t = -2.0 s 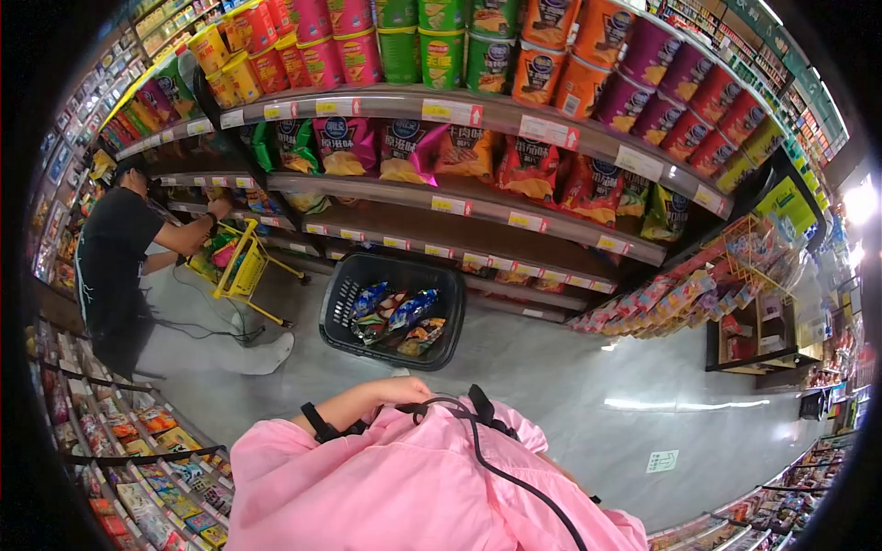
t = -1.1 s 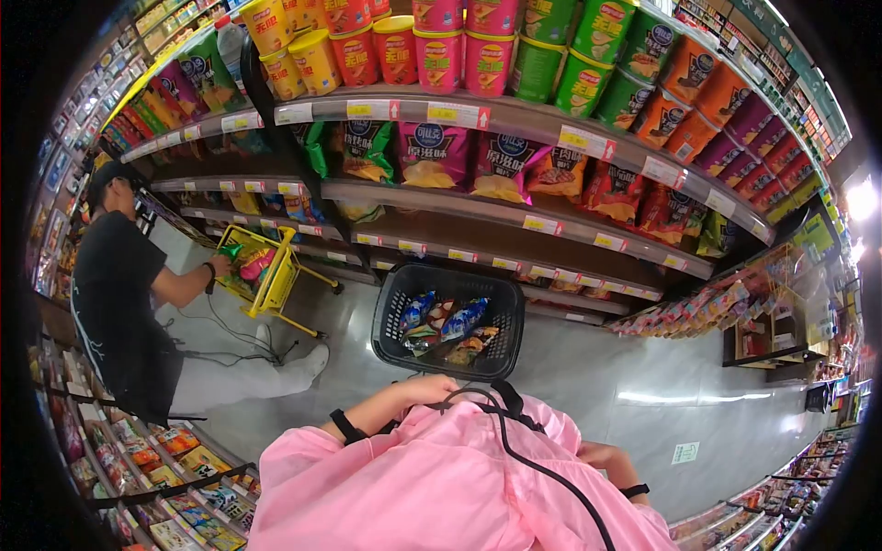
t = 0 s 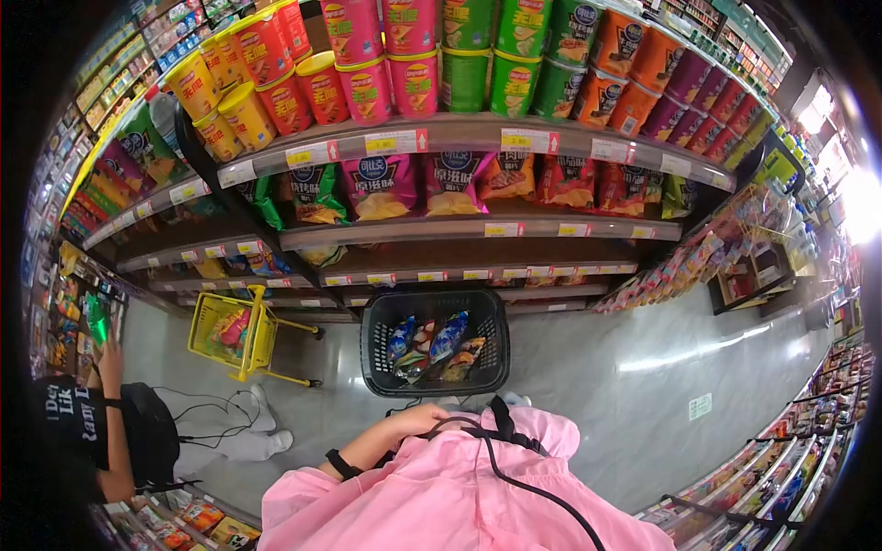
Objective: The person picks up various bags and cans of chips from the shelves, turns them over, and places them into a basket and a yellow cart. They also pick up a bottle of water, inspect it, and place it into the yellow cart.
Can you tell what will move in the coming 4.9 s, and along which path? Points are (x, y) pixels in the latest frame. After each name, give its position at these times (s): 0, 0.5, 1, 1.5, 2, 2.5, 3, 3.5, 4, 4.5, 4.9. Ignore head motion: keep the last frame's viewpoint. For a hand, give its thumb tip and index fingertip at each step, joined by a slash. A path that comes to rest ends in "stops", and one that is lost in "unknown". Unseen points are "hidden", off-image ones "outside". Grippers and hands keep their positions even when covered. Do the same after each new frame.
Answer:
orange chip bag: (507, 175) (507, 175) (507, 175) (507, 175) (503, 190) (532, 238) (486, 322) (479, 366) (467, 344) (472, 326) (472, 326)
left hand: (456, 428)/(450, 435) (458, 426)/(457, 427) (472, 393)/(470, 379) (521, 208)/(514, 187) (512, 187)/(495, 176) (547, 265)/(522, 242) (498, 327)/(496, 323) (473, 351)/(465, 352) (459, 343)/(454, 343) (479, 313)/(478, 314) (550, 206)/(542, 187)
right hand: (545, 455)/(543, 455) (538, 443)/(537, 447) (583, 412)/(580, 418) (559, 203)/(555, 194) (527, 177)/(525, 166) (575, 247)/(575, 220) (521, 330)/(518, 321) (503, 348)/(503, 357) (505, 351)/(506, 352) (540, 302)/(536, 301) (599, 209)/(603, 194)

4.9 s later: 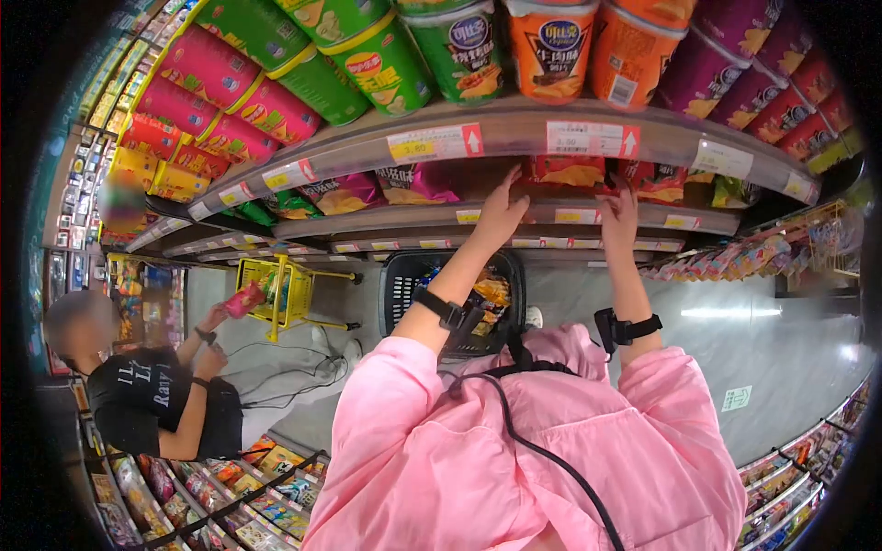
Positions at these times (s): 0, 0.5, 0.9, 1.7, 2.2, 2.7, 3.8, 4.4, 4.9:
red chip bag: (568, 171) (556, 176) (479, 215) (467, 314) (460, 318) (469, 318) (444, 314) stops
magenta chip bag: (418, 183) (418, 183) (418, 183) (418, 183) (418, 183) (418, 183) (413, 178) (455, 216) (491, 261)
left hand: (525, 200)/(518, 169) (523, 165)/(518, 154) (457, 247)/(461, 227) (459, 327)/(461, 329) (450, 332)/(448, 330) (454, 318)/(456, 318) (399, 196)/(390, 185) (449, 272)/(410, 227) (487, 294)/(461, 261)
right hand: (605, 201)/(613, 178) (578, 185)/(587, 160) (521, 251)/(532, 222) (485, 330)/(485, 325) (471, 342)/(474, 325) (490, 327)/(492, 321) (434, 209)/(449, 177) (496, 268)/(500, 227) (524, 318)/(519, 287)

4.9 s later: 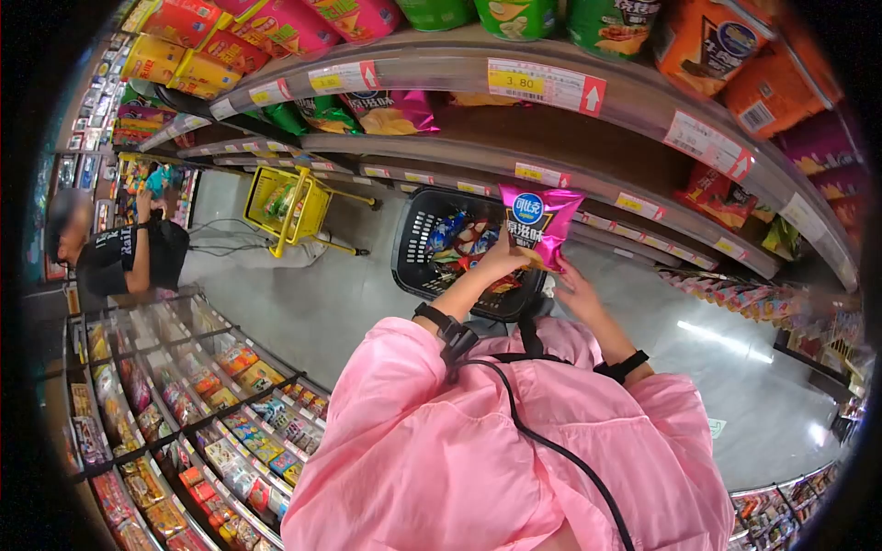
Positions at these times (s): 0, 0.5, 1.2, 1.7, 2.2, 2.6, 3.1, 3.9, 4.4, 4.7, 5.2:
magenta chip bag: (536, 225) (495, 269) (448, 262) (436, 270) (444, 280) stops
dark green chip bag: (328, 116) (328, 116) (328, 116) (328, 116) (328, 116) (328, 116) (329, 115) (404, 238) (488, 301) (493, 288) (495, 281)
left hand: (523, 257)/(505, 215) (496, 292)/(483, 281) (411, 296)/(413, 289) (394, 278)/(398, 278) (352, 132)/(343, 109) (316, 138)/(306, 126) (311, 130)/(308, 106) (393, 262)/(396, 241) (464, 323)/(465, 306) (461, 335)/(462, 323) (441, 323)/(442, 316)
right hand: (556, 293)/(559, 259) (521, 315)/(519, 289) (448, 295)/(460, 270) (439, 275)/(452, 258) (421, 138)/(425, 111) (379, 169)/(378, 144) (318, 134)/(342, 106) (427, 261)/(436, 235) (499, 326)/(511, 315) (496, 308)/(503, 300) (557, 311)/(558, 313)

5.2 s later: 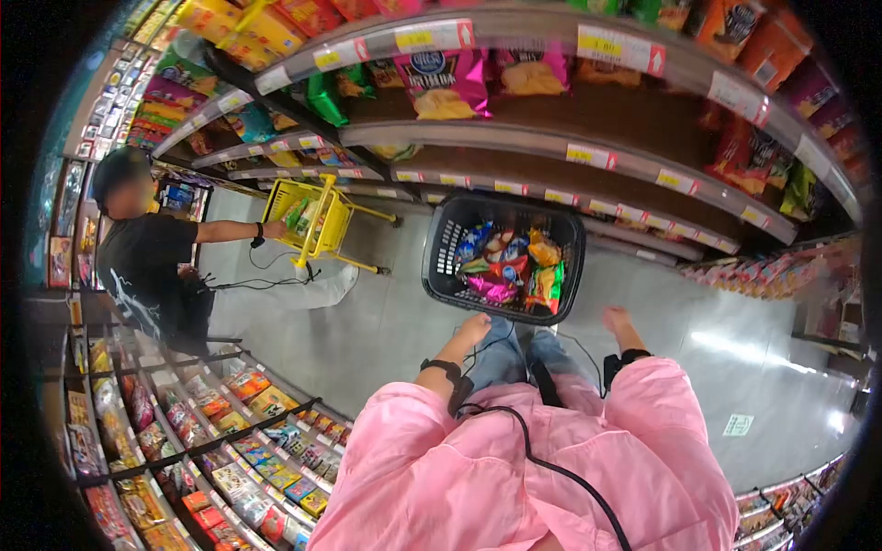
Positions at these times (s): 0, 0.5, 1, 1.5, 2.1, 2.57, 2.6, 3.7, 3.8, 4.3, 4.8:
lime green cucumber chip bag: (801, 193) (801, 193) (801, 193) (801, 193) (801, 193) (801, 193) (801, 193) (742, 203) (737, 194) (742, 213) (730, 229)
left hand: (489, 325)/(489, 319) (499, 289)/(500, 287) (465, 304)/(466, 308) (463, 260)/(465, 264) (508, 276)/(505, 280) (681, 267)/(683, 261) (690, 269)/(693, 263) (733, 251)/(705, 184) (730, 247)/(701, 180) (726, 275)/(698, 195) (649, 187)/(642, 165)
right hand: (600, 309)/(600, 312) (662, 321)/(658, 318) (639, 329)/(633, 328) (565, 306)/(566, 300) (663, 325)/(657, 323) (783, 202)/(804, 198) (783, 195)/(806, 192) (728, 231)/(761, 202) (727, 243)/(755, 201) (758, 254)/(746, 209) (749, 254)/(737, 226)

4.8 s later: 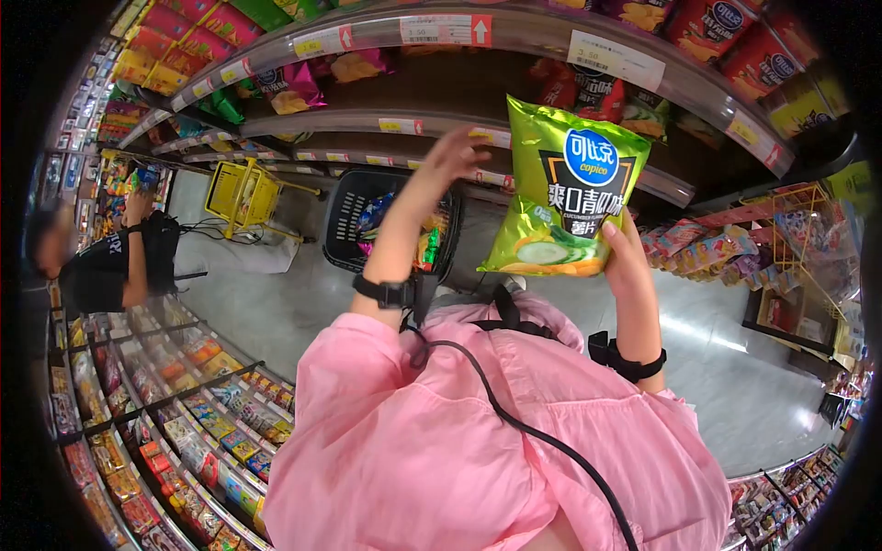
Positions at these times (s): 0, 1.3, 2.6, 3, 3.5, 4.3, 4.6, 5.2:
lime green cucumber chip bag: (568, 193) (568, 190) (565, 212) (563, 208) (525, 199) (424, 240) (448, 263) (406, 251)
left hand: (468, 151)/(473, 130) (567, 251)/(513, 152) (551, 266)/(499, 174) (552, 248)/(502, 170) (503, 220)/(467, 164) (378, 240)/(381, 237) (380, 262)/(380, 263) (378, 264)/(379, 266)
right hand: (603, 223)/(602, 191) (611, 220)/(601, 189) (607, 244)/(603, 213) (603, 230)/(596, 209) (567, 211)/(557, 202) (428, 266)/(440, 259) (446, 284)/(462, 277) (401, 251)/(416, 256)

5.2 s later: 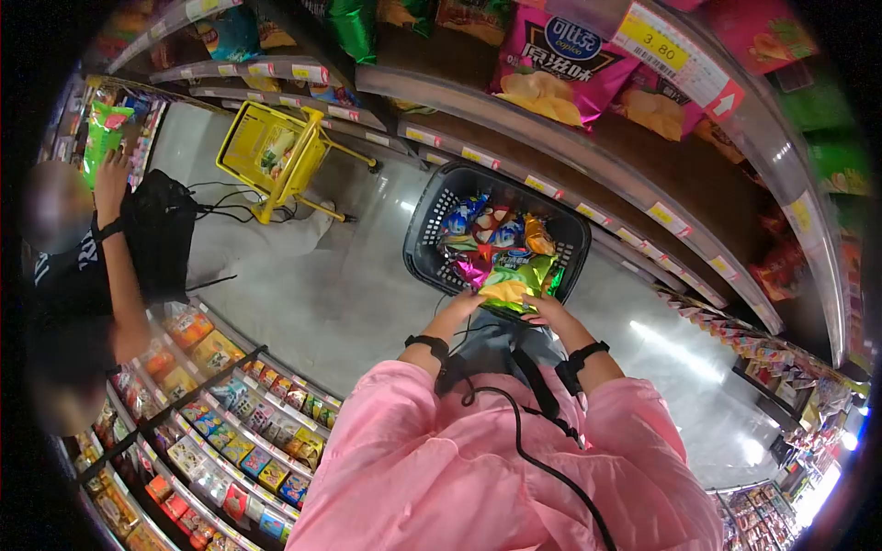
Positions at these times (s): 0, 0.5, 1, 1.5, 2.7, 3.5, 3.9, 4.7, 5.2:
lime green cucumber chip bag: (515, 287) (510, 291) (495, 270) (498, 260) (489, 221) stops
left hand: (483, 296)/(477, 294) (487, 298)/(480, 305) (481, 283)/(478, 283) (485, 278)/(478, 272) (507, 247)/(505, 249) (564, 314)/(558, 310) (570, 346)/(563, 343) (524, 313)/(521, 311) (484, 279)/(485, 281)
right hand: (525, 295)/(527, 295) (528, 290)/(542, 287) (526, 280)/(536, 276) (529, 275)/(533, 275) (654, 358)/(649, 351) (658, 399)/(653, 390) (661, 404)/(657, 398) (650, 366)/(647, 357) unknown

